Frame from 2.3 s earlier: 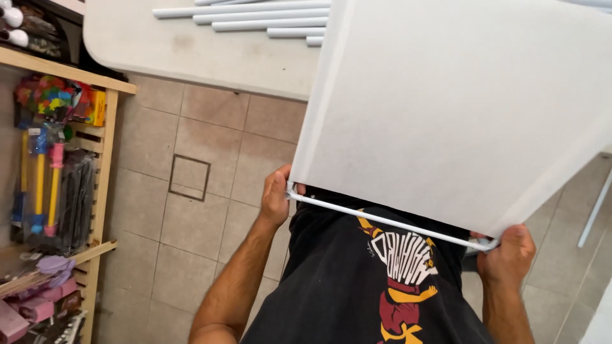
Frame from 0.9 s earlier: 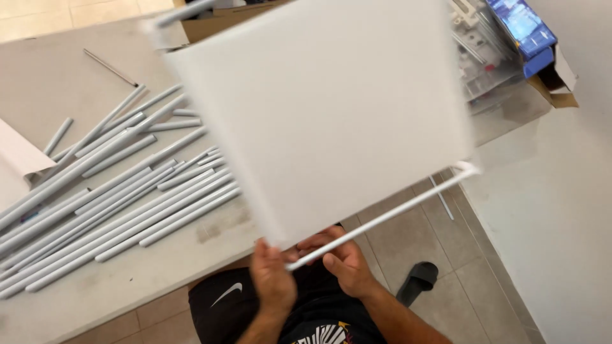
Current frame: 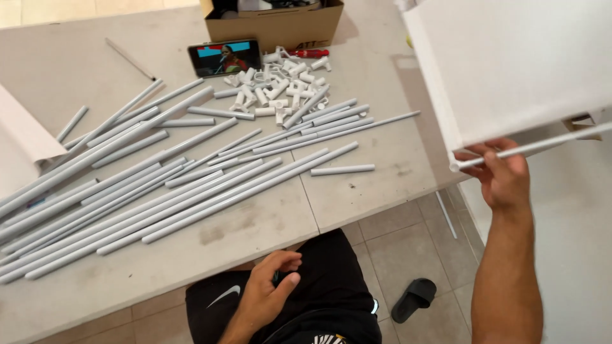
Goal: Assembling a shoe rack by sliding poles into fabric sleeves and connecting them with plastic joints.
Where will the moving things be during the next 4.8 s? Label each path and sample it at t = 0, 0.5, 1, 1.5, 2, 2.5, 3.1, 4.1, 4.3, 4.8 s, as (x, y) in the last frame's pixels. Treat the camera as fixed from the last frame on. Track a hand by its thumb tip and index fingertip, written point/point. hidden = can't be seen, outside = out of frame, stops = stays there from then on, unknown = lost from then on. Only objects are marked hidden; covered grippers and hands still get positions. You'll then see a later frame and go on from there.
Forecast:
assembled fabric shelf with pole frame: (521, 62) (416, 57) outside outside outside outside outside outside outside outside
left hand: (297, 275)/(302, 258) (298, 272)/(305, 257) (290, 277)/(297, 264) (258, 294)/(266, 281) (259, 289)/(265, 276) (258, 283)/(264, 268) (249, 282)/(257, 268) (248, 276)/(256, 264) stops
right hand: (485, 152)/(486, 144) (397, 174)/(398, 161) (281, 27)/(287, 28) outside (190, 7)/(188, 11) outside outside outside outside outside

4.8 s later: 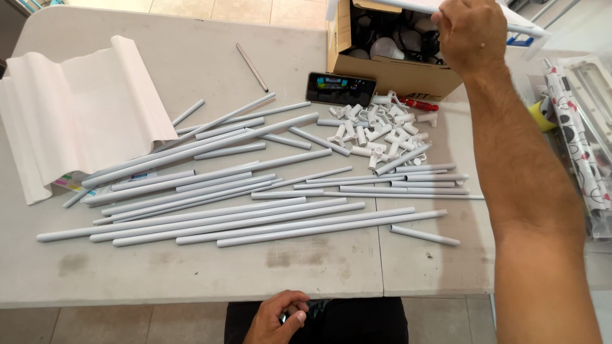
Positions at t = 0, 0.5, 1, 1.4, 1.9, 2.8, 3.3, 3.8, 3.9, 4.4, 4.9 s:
assembled fabric shelf with pole frame: (435, 6) (516, 42) (606, 84) outside outside (571, 159) stops
white fabric sheet with sleeves: (86, 113) (86, 113) (86, 113) (86, 113) (86, 113) (86, 113) (86, 113) (86, 113) (86, 113) (119, 113) (110, 110)
left hand: (301, 312)/(310, 300) (317, 304)/(325, 291) (356, 332)/(364, 318) (348, 343)/(351, 327) (375, 340)/(374, 327) (379, 343)/(383, 326) outside (251, 180)/(257, 170) (201, 146)/(191, 129) (181, 140)/(171, 126) (163, 132)/(168, 133)

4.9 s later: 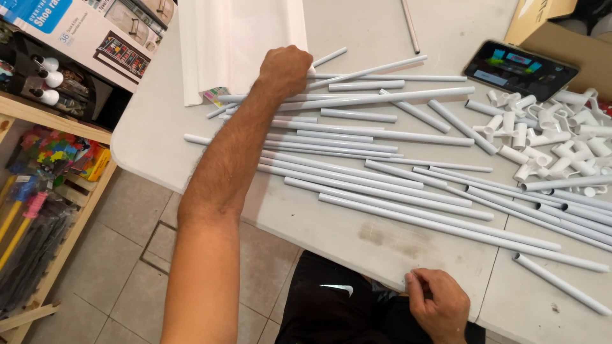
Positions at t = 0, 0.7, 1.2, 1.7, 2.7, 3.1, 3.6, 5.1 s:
white fabric sheet with sleeves: (247, 40) (318, 131) (387, 296) (384, 311) (329, 261) (373, 291) (374, 292) (379, 300)
left hand: (297, 70)/(300, 71) (353, 291)/(363, 276) outside outside (248, 213)/(247, 223) (352, 231)/(349, 227) (359, 235)/(359, 233) (358, 243)/(358, 242)
right hand: (411, 273)/(412, 276) (428, 280)/(428, 265) (461, 331)/(474, 289) outside outside/(418, 339) (500, 334)/(504, 310) (507, 187)/(491, 186) (492, 303)/(505, 287)

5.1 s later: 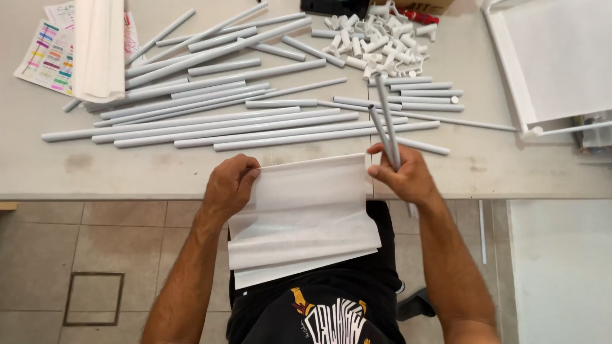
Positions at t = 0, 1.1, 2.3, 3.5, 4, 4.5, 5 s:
white fabric sheet with sleeves: (301, 218) (291, 227) (282, 217) (262, 203) (259, 133) (251, 106) (253, 104)
thin white pole: (395, 145) (422, 188) (419, 182) (284, 148) (256, 58) (263, 34) hidden
thin white pole: (390, 158) (406, 183) (388, 175) (381, 161) (382, 198) (390, 213) (397, 208)
left hand: (258, 169)/(258, 169) (326, 179)/(335, 167) (326, 175)/(324, 173) (343, 158)/(345, 162) (309, 61)/(320, 57) (298, 44)/(316, 34) (304, 185)/(303, 173)
right hand: (370, 170)/(374, 155) (396, 184)/(396, 186) (370, 179)/(371, 175) (373, 167)/(373, 158) (376, 205)/(373, 196) (379, 213)/(376, 205) (385, 201)/(380, 199)

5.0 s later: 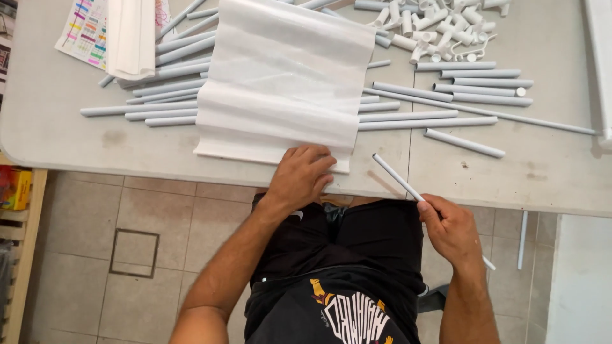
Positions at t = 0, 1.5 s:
thin white pole: (433, 210) (418, 212)
left hand: (333, 176)/(333, 163) (325, 162)/(324, 161)
right hand: (420, 202)/(415, 198) (399, 202)/(396, 202)

